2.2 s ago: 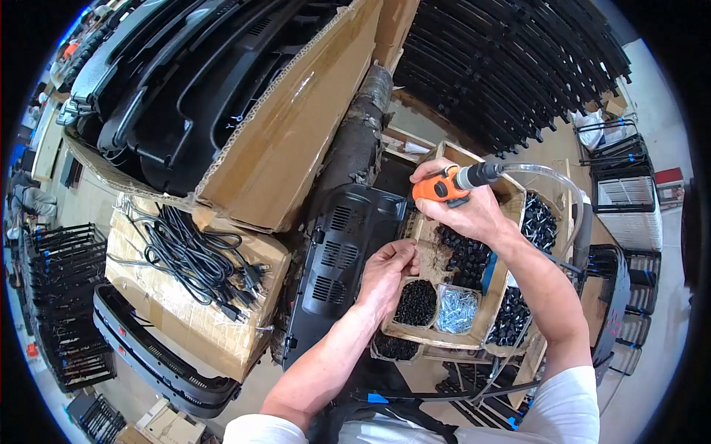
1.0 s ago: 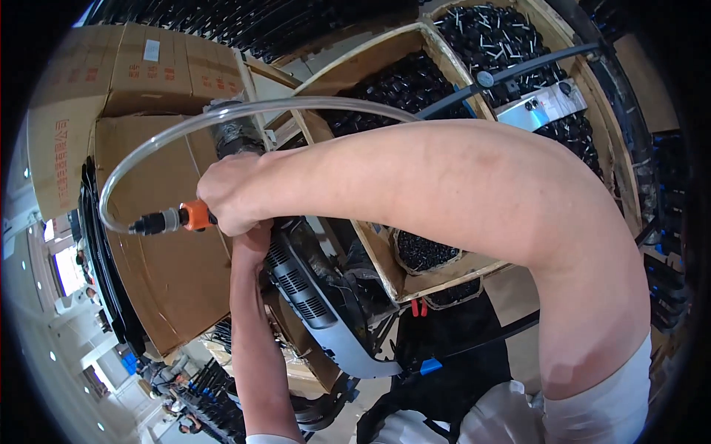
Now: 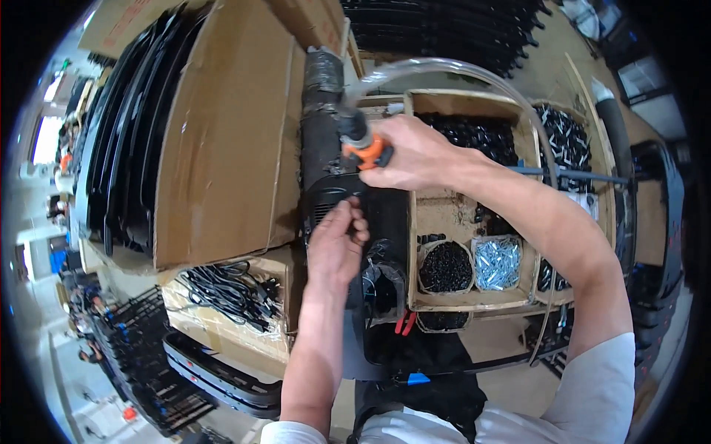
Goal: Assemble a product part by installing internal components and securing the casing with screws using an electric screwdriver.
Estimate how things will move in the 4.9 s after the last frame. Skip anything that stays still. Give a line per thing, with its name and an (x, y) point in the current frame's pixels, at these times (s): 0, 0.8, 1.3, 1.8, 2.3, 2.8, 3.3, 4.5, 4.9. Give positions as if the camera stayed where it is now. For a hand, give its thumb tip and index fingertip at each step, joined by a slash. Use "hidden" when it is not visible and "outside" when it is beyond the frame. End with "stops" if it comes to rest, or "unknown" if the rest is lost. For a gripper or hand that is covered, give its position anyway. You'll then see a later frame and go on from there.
orange pneumatic screwdriver: (367, 149) (392, 143) (360, 137) (354, 140) (357, 135) (372, 183) (368, 197) (324, 177) (315, 180)
left hand: (341, 203)/(354, 202) (352, 181)/(362, 175) (374, 212)/(388, 209) (380, 225)/(393, 231) (370, 238)/(383, 236) (334, 231)/(344, 223) (320, 220)/(336, 217) (364, 249)/(374, 240) (375, 303)/(387, 296)
right hand: (373, 178)/(356, 152) (351, 183)/(343, 140) (330, 177)/(322, 148) (334, 180)/(322, 159) (325, 181)/(313, 145) (327, 235)/(313, 181) (328, 249)/(310, 197) (301, 225)/(290, 201) (292, 228)/(281, 199)

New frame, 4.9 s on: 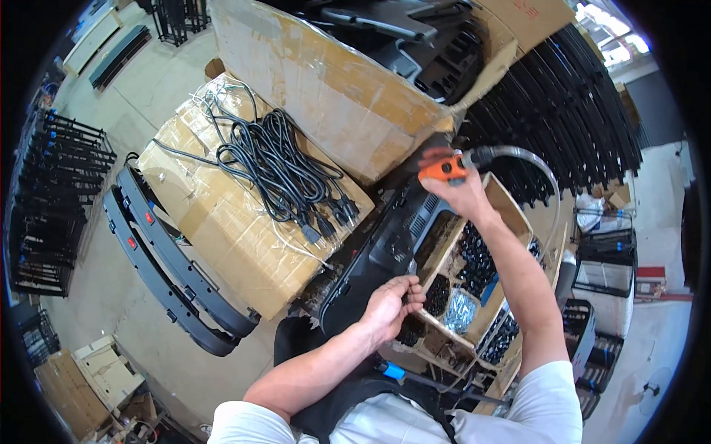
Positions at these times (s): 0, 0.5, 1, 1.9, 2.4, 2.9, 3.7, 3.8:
orange pneumatic screwdriver: (447, 169) (528, 367) outside (437, 347) stops
metal frame with black vented plastic casing: (387, 244) (387, 244) (387, 244) (383, 247) (379, 231) (94, 308) (192, 276) (195, 271)
left hand: (404, 280)/(416, 280) (411, 295)/(419, 301) (427, 314)/(427, 319) (423, 359)/(408, 352) (395, 353)/(398, 348) (210, 396)/(222, 389) (148, 241)/(146, 231) (153, 234)/(152, 225)
right hand: (425, 181)/(428, 158) (509, 361)/(527, 337) outside (482, 343)/(478, 337) (515, 232)/(516, 234) outside (259, 347)/(260, 339) (260, 345)/(262, 337)

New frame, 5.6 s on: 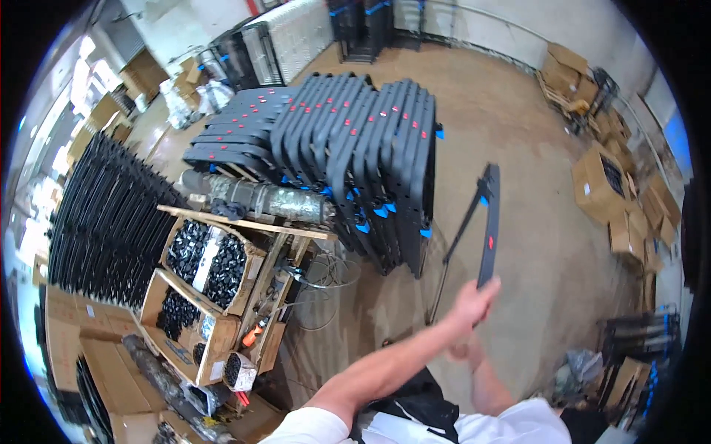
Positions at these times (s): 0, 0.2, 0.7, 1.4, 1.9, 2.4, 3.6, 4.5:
black metal frame with blue clips: (487, 250) (471, 268) (308, 245) (248, 314) (266, 327) (273, 325) (251, 317) (251, 317)
black pneumatic drill: (294, 273) (294, 273) (294, 273) (294, 273) (285, 273) (316, 284) (289, 197) (298, 194)
left hand: (488, 282)/(483, 298) (471, 328)/(459, 337) (220, 396)/(226, 399) (213, 440)/(215, 441) outside (204, 441)/outside (278, 181)/(289, 183) (290, 175)/(302, 175)
right hand: (466, 323)/(455, 320) (449, 339)/(436, 334) (468, 258)/(461, 262) (267, 274)/(270, 278) (287, 281)/(292, 263) (314, 287)/(315, 276) (291, 208)/(305, 202) (296, 211)/(304, 208)

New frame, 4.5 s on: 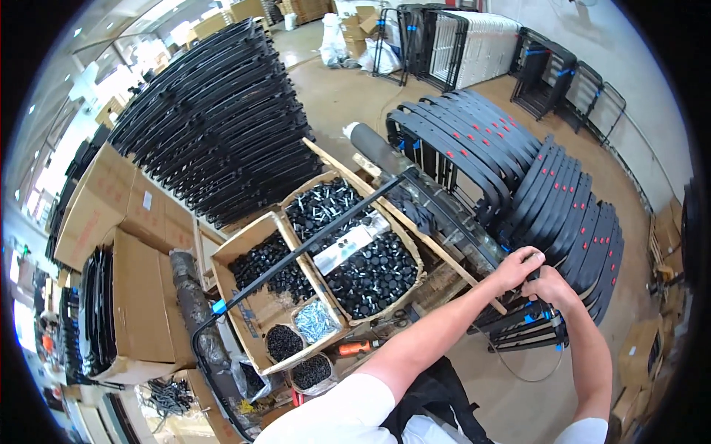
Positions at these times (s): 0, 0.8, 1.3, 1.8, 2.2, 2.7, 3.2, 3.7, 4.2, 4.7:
black pneumatic drill: (534, 275) (401, 144) (398, 141) (397, 147) (405, 143) (315, 192) (281, 221) (285, 222) (284, 225) (280, 226)
left hand: (540, 254)/(540, 256) (396, 125)/(405, 133) (394, 124)/(402, 131) (393, 128)/(401, 135) (400, 124)/(407, 130) (305, 171)/(316, 174) (268, 204)/(280, 207) (270, 208)/(281, 210) (270, 211)/(281, 213) (265, 208)/(277, 209)
right hand: (525, 289)/(528, 289) (404, 154)/(413, 160) (402, 153)/(411, 158) (400, 160)/(410, 165) (409, 157)/(410, 159) (321, 205)/(335, 206) (285, 236)/(299, 237) (289, 238)/(303, 235) (292, 242)/(305, 242) (288, 241)/(293, 241)

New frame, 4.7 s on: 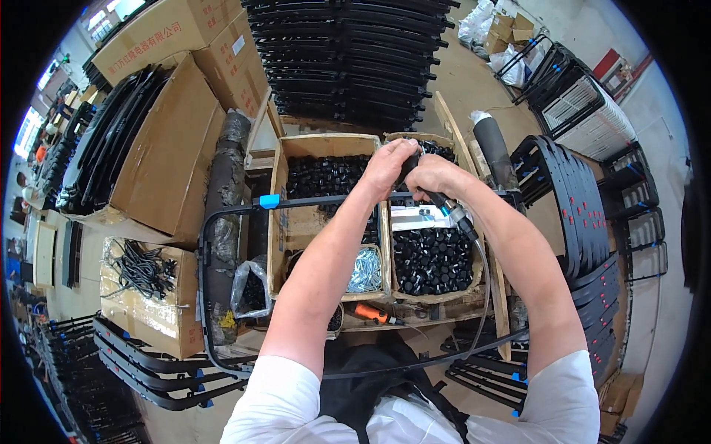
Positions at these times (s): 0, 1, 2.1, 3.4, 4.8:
black pneumatic drill: (412, 166) (432, 386) (435, 382) (281, 266) (281, 256)
left hand: (412, 140)/(420, 149) (444, 377)/(448, 375) (449, 374)/(449, 373) (276, 244)/(275, 255) (280, 234)/(267, 241)
right hand: (413, 187)/(415, 189) (429, 398)/(440, 396) (430, 394)/(436, 382) (286, 284)/(286, 255) (283, 276)/(284, 252)

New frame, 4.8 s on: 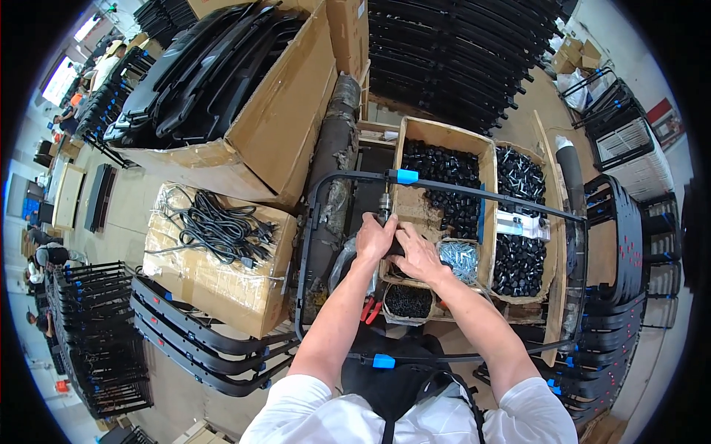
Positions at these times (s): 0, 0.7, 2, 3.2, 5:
black pneumatic drill: (391, 239) (390, 246) (408, 241) (415, 249) (367, 391)
left hand: (395, 216)/(372, 220) (396, 226)/(370, 227) (410, 220)/(386, 219) (415, 231)/(393, 225) (366, 378)/(362, 378)
right hand: (392, 260)/(397, 235) (395, 267)/(397, 243) (410, 260)/(419, 224) (415, 267)/(417, 241) (370, 406)/(375, 382)

